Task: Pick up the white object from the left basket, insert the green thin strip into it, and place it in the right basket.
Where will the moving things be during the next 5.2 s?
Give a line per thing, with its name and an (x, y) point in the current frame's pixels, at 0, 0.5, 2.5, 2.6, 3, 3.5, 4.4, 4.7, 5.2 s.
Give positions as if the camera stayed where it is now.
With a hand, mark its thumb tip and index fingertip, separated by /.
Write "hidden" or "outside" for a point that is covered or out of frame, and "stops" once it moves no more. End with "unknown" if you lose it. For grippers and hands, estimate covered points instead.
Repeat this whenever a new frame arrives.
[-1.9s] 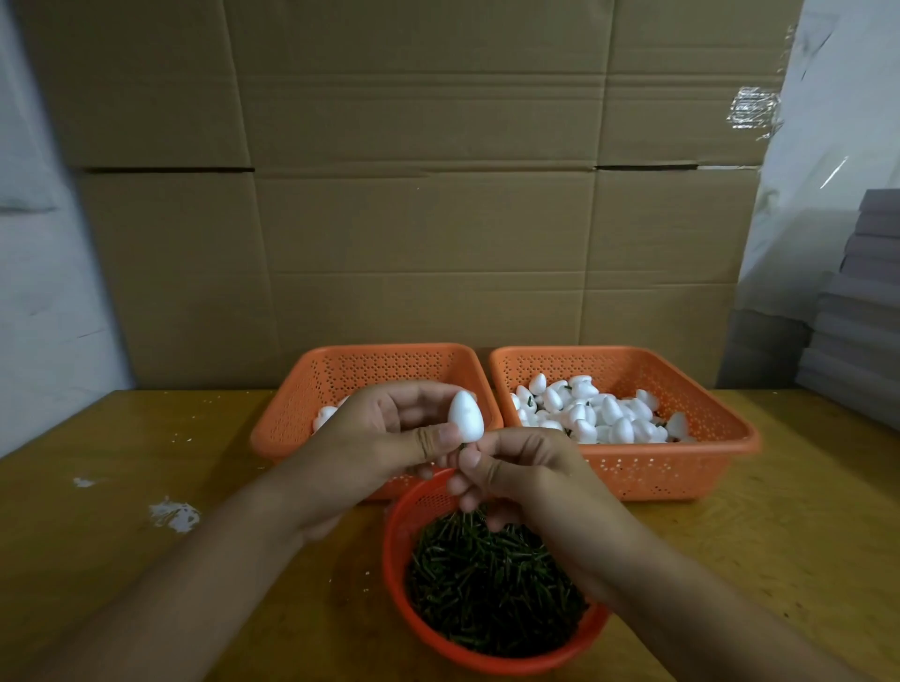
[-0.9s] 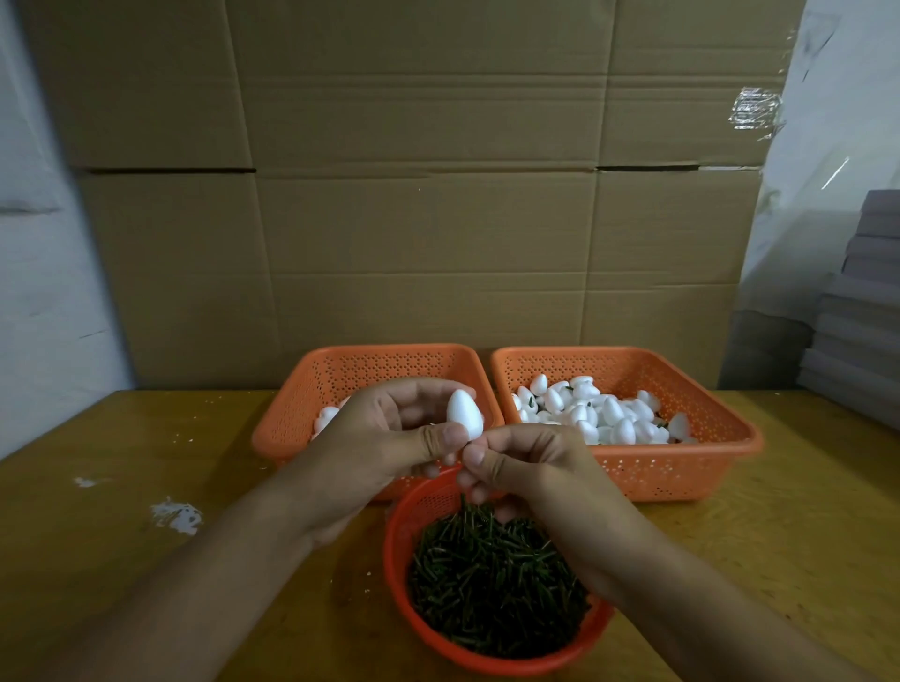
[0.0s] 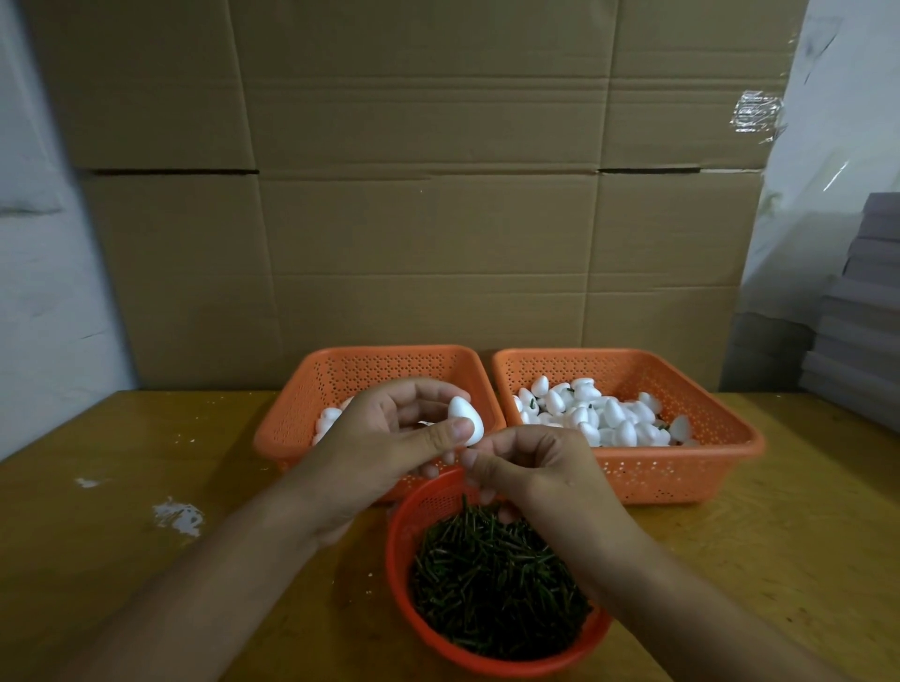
thin green stem: (467, 449) (493, 429) hidden hidden hidden hidden hidden hidden hidden
white foam bud: hidden hidden hidden hidden (415, 390) (454, 416) (460, 419) (448, 393) (446, 401)
left hand: (475, 425)/(474, 401) (429, 385)/(435, 369) unknown
right hand: (459, 455)/(462, 476) (493, 426)/(493, 463) unknown

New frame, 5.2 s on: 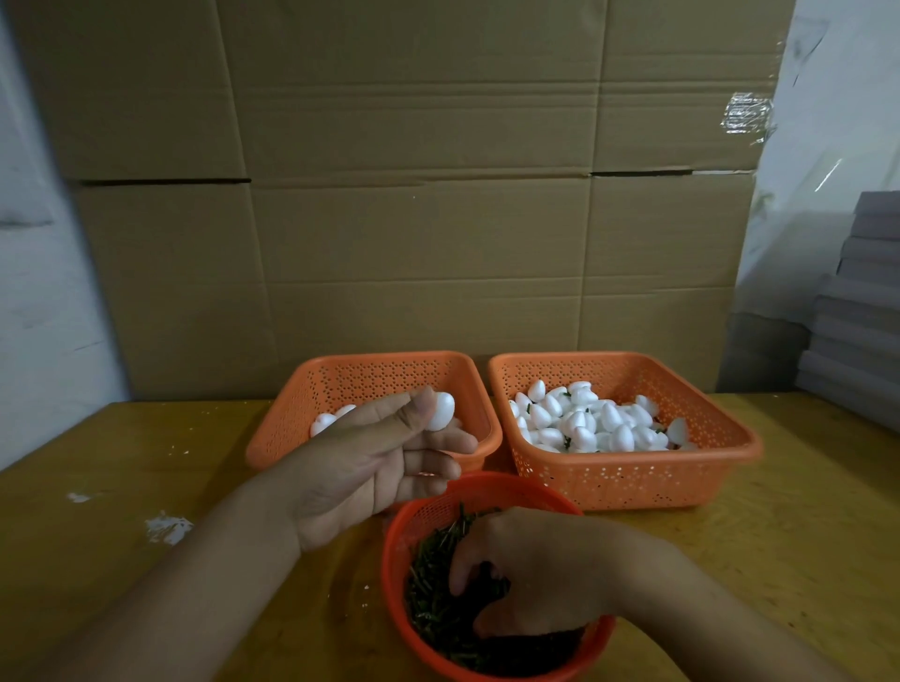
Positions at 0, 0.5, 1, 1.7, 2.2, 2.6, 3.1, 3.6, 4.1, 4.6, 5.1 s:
white foam bud: (439, 411) (459, 445) (443, 408) (426, 400) (441, 410) (442, 409) (440, 408) (442, 407) (452, 414) (464, 419) (462, 418)
thin green stem: hidden hidden hidden hidden (480, 452) (497, 427) (496, 412) (484, 404) (485, 411) (488, 416) hidden
left hand: (438, 386)/(463, 414) (470, 457)/(480, 423) (432, 378)/(472, 395) (419, 373)/(453, 406) (426, 398)/(452, 390) (426, 398)/(452, 389) (426, 396)/(450, 389) (426, 395)/(450, 389) (440, 417)/(451, 391) (449, 429)/(457, 394) (448, 422)/(455, 389)
right hand: (471, 617)/(441, 583) (477, 614)/(441, 583) (476, 583)/(451, 577) (480, 550)/(460, 566) (473, 446)/(452, 453) (493, 412)/(475, 412) (490, 402)/(474, 398) (493, 415)/(473, 385) (497, 410)/(496, 414) (490, 409)/(487, 423) (485, 412)/(483, 425)

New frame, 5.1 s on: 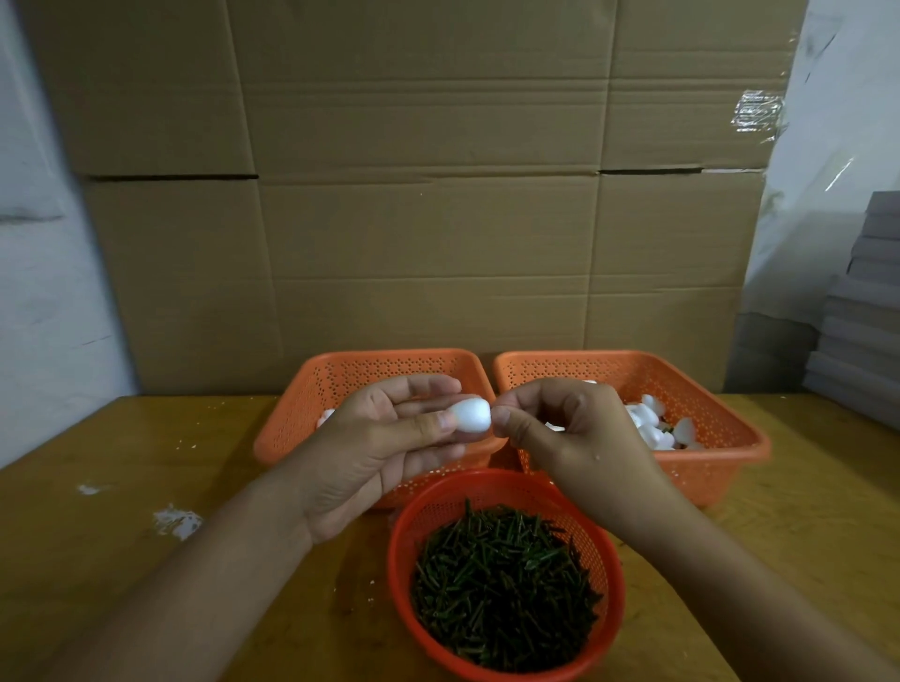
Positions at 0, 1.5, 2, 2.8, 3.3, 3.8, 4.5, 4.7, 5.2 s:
white foam bud: (470, 415) (467, 406) (472, 391) (464, 411) (473, 422) (463, 399) (465, 399) (469, 402) (499, 376)
thin green stem: hidden (468, 434) (471, 420) hidden hidden hidden hidden hidden (498, 402)
left hand: (457, 418)/(462, 386) (463, 418)/(479, 398) (458, 408)/(475, 380) (469, 429)/(472, 389) (479, 442)/(476, 408) (467, 408)/(452, 376) (457, 408)/(456, 372) (459, 411)/(462, 383) (425, 388)/(443, 376)
right hand: (492, 409)/(491, 422) (459, 448)/(445, 465) (461, 434)/(454, 450) (457, 443)/(457, 462) (490, 407)/(484, 415) (473, 427)/(464, 439) (474, 427)/(468, 442) (464, 436)/(463, 454) (498, 409)/(486, 431)

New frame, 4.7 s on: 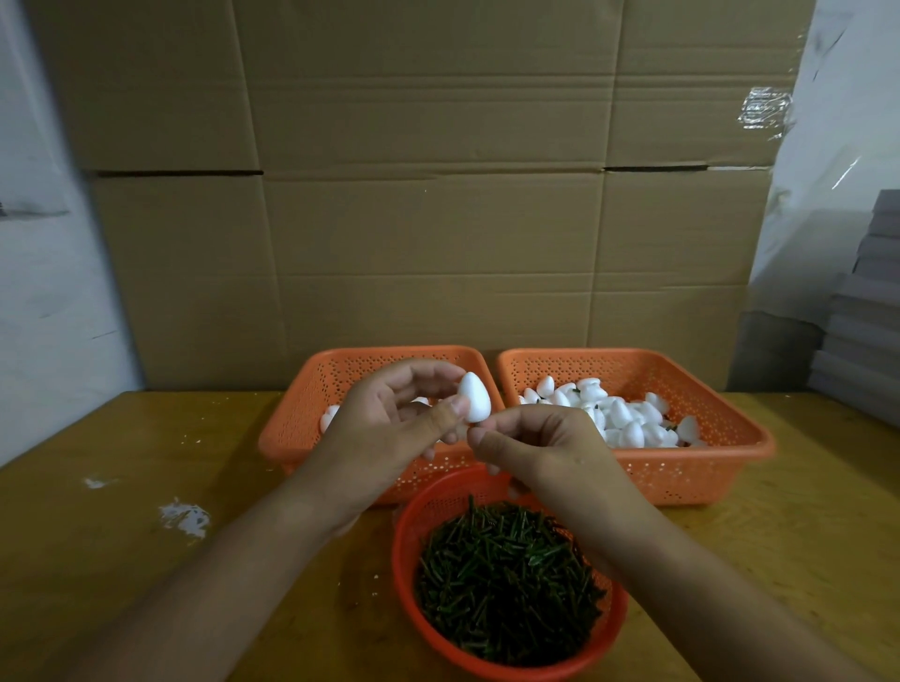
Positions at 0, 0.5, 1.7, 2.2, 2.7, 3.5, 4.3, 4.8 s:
white foam bud: (474, 398) (504, 372) (614, 371) hidden hidden hidden hidden hidden
thin green stem: hidden (502, 398) (613, 377) hidden hidden hidden hidden hidden
white foam bud: hidden hidden hidden hidden hidden hidden (415, 403) (441, 374)
left hand: (464, 406)/(467, 379) (430, 383)/(448, 371) (412, 397)/(431, 371) (370, 379)/(389, 353) unknown
right hand: (469, 432)/(468, 450) (503, 405)/(491, 427) (611, 381)/(600, 392) (518, 467)/(505, 462) unknown

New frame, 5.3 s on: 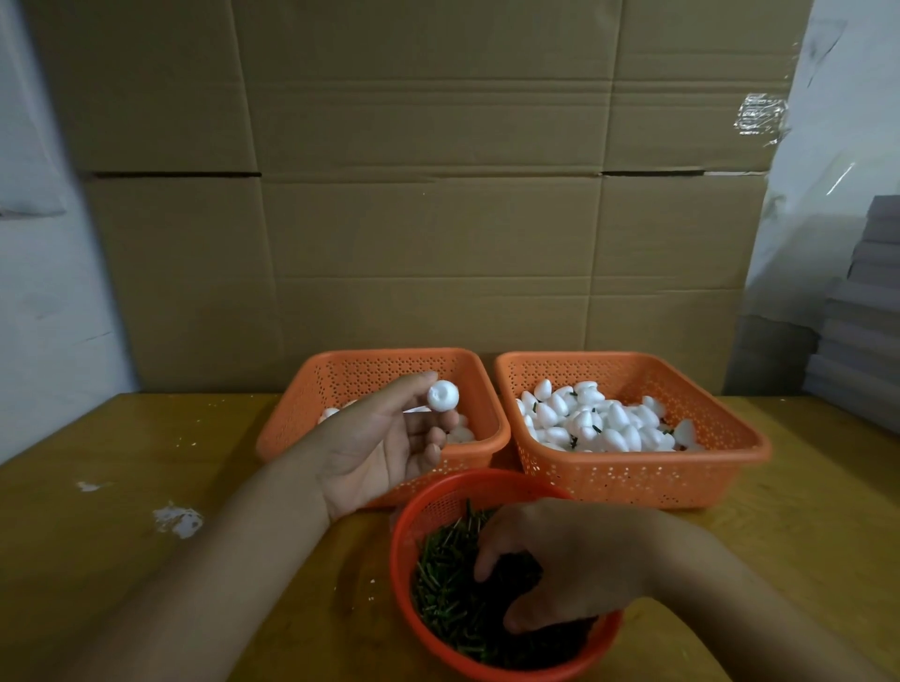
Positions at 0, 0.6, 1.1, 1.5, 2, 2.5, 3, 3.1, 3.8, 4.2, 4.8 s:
white foam bud: (443, 395) (455, 412) (453, 390) (450, 396) (450, 397) (452, 402) (452, 408) (451, 409) (455, 412) stops
thin green stem: hidden hidden hidden hidden hidden hidden (502, 471) (508, 455) (530, 407) (522, 395) (495, 412)
left hand: (441, 378)/(458, 403) (463, 432)/(465, 409) (452, 387)/(470, 365) (459, 409)/(445, 382) (453, 406)/(474, 378) (454, 402)/(477, 381) (458, 421)/(474, 387) (458, 422)/(473, 385) (463, 421)/(476, 390) (463, 420)/(473, 387) (472, 432)/(472, 390)
right hand: (500, 613)/(462, 570) (497, 613)/(462, 571) (494, 608)/(461, 569) (491, 597)/(466, 568) (490, 564)/(451, 560) (491, 528)/(475, 531) (506, 481)/(487, 477) (502, 470)/(492, 461) (526, 422)/(496, 402) (527, 409)/(519, 409) (508, 410)/(511, 417)

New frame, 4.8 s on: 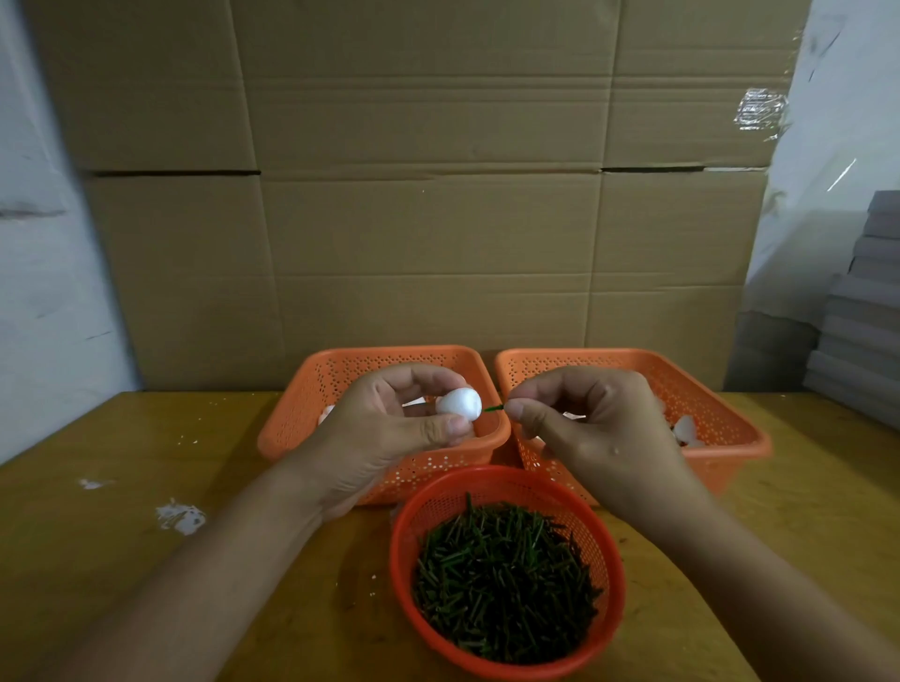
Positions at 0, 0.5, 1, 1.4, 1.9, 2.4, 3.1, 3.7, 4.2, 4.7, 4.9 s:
white foam bud: (460, 405) (466, 410) (470, 413) (468, 411) (469, 412) (473, 417) (476, 404) (479, 402) (476, 401) (481, 391) (480, 391)
thin green stem: (495, 408) (499, 400) (495, 407) (495, 406) (494, 409) hidden hidden hidden hidden (479, 419) hidden
left hand: (472, 428)/(471, 387) (481, 429)/(479, 391) (484, 433)/(484, 395) (484, 432)/(483, 393) (482, 430)/(484, 394) (490, 431)/(491, 397) (482, 416)/(479, 376) (479, 411)/(478, 373) (471, 414)/(484, 391) (470, 408)/(485, 379) (480, 410)/(483, 370)
right hand: (508, 406)/(511, 412) (513, 395)/(515, 404) (503, 401)/(506, 413) (504, 401)/(509, 410) (502, 406)/(504, 415) (496, 412)/(494, 422) (474, 434)/(468, 452) (466, 433)/(470, 448) (469, 434)/(465, 459) (473, 426)/(468, 451) (471, 425)/(476, 445)

